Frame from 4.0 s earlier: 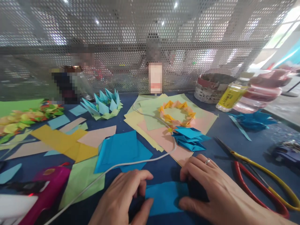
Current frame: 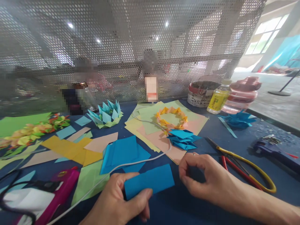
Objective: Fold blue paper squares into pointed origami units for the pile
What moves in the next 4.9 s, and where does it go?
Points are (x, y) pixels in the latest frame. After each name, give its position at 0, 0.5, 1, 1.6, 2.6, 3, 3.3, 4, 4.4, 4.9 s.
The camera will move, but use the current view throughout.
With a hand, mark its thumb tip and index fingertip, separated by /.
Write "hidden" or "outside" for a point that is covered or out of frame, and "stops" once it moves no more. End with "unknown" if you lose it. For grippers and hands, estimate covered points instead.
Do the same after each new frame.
blue origami paper: (150, 182) (161, 205) (164, 194) (168, 178) (168, 176) (167, 179) (166, 191) (164, 192) (162, 191) (161, 190)
right hand: (186, 179)/(184, 184) (177, 215)/(184, 219) (174, 196)/(179, 205) (174, 179)/(175, 184) (171, 177)/(172, 176) (170, 180)/(176, 185) (176, 189)/(171, 187) (177, 186)/(170, 203) (176, 200)/(182, 219) (171, 201)/(177, 209)

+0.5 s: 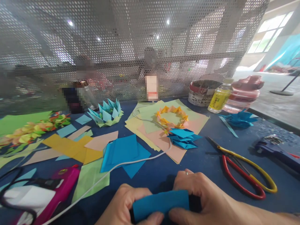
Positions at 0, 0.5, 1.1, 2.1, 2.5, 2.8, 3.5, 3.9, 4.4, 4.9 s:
blue origami paper: (161, 204) (164, 193) (168, 176) (168, 175) (167, 178) (166, 190) (163, 190) (162, 190) (161, 189) (160, 189)
right hand: (177, 213)/(184, 218) (174, 195)/(179, 203) (174, 178)/(175, 183) (171, 176)/(173, 175) (170, 179)/(176, 184) (176, 188)/(171, 186) (177, 185)/(170, 201) (175, 199)/(182, 217) (171, 199)/(176, 207) (170, 196)/(173, 202)

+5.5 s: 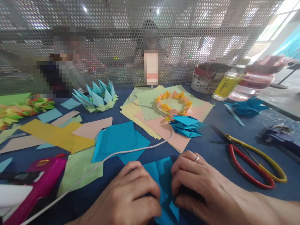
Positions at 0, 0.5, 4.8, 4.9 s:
left hand: (149, 200)/(158, 221) (157, 198)/(162, 208) unknown
right hand: (176, 195)/(180, 201) (170, 196)/(180, 202) (179, 221)/outside (186, 224)/outside

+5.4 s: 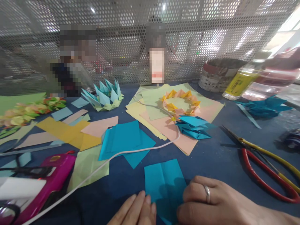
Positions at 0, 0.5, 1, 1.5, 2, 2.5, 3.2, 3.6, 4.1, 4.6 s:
blue origami paper: (166, 189) (167, 189) (167, 192) (166, 188) (173, 191) (171, 190) (173, 190) (176, 202) (174, 205) (173, 204)

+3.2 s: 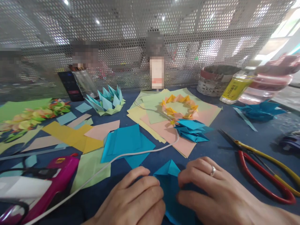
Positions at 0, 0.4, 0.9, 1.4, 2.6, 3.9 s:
blue origami paper: (171, 190) (174, 202) (173, 205) (172, 204) (172, 206) (172, 208)
left hand: (160, 198)/(166, 207) (169, 222)/outside outside (163, 214)/outside (166, 209)/(168, 223) (165, 205)/(165, 220)
right hand: (190, 188)/(182, 207) (195, 203)/(189, 221) (185, 224)/outside (179, 216)/(190, 222) (178, 215)/(189, 219) (178, 224)/outside

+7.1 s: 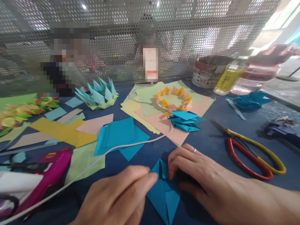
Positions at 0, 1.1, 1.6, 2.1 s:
blue origami paper: (164, 190) (163, 180) (165, 176) (166, 180)
left hand: (135, 181)/(156, 172) (154, 189)/(158, 188) (151, 189)/(158, 188) unknown
right hand: (188, 182)/(173, 185) (173, 206)/(172, 198) (184, 177)/(178, 194) (173, 194)/(185, 210)

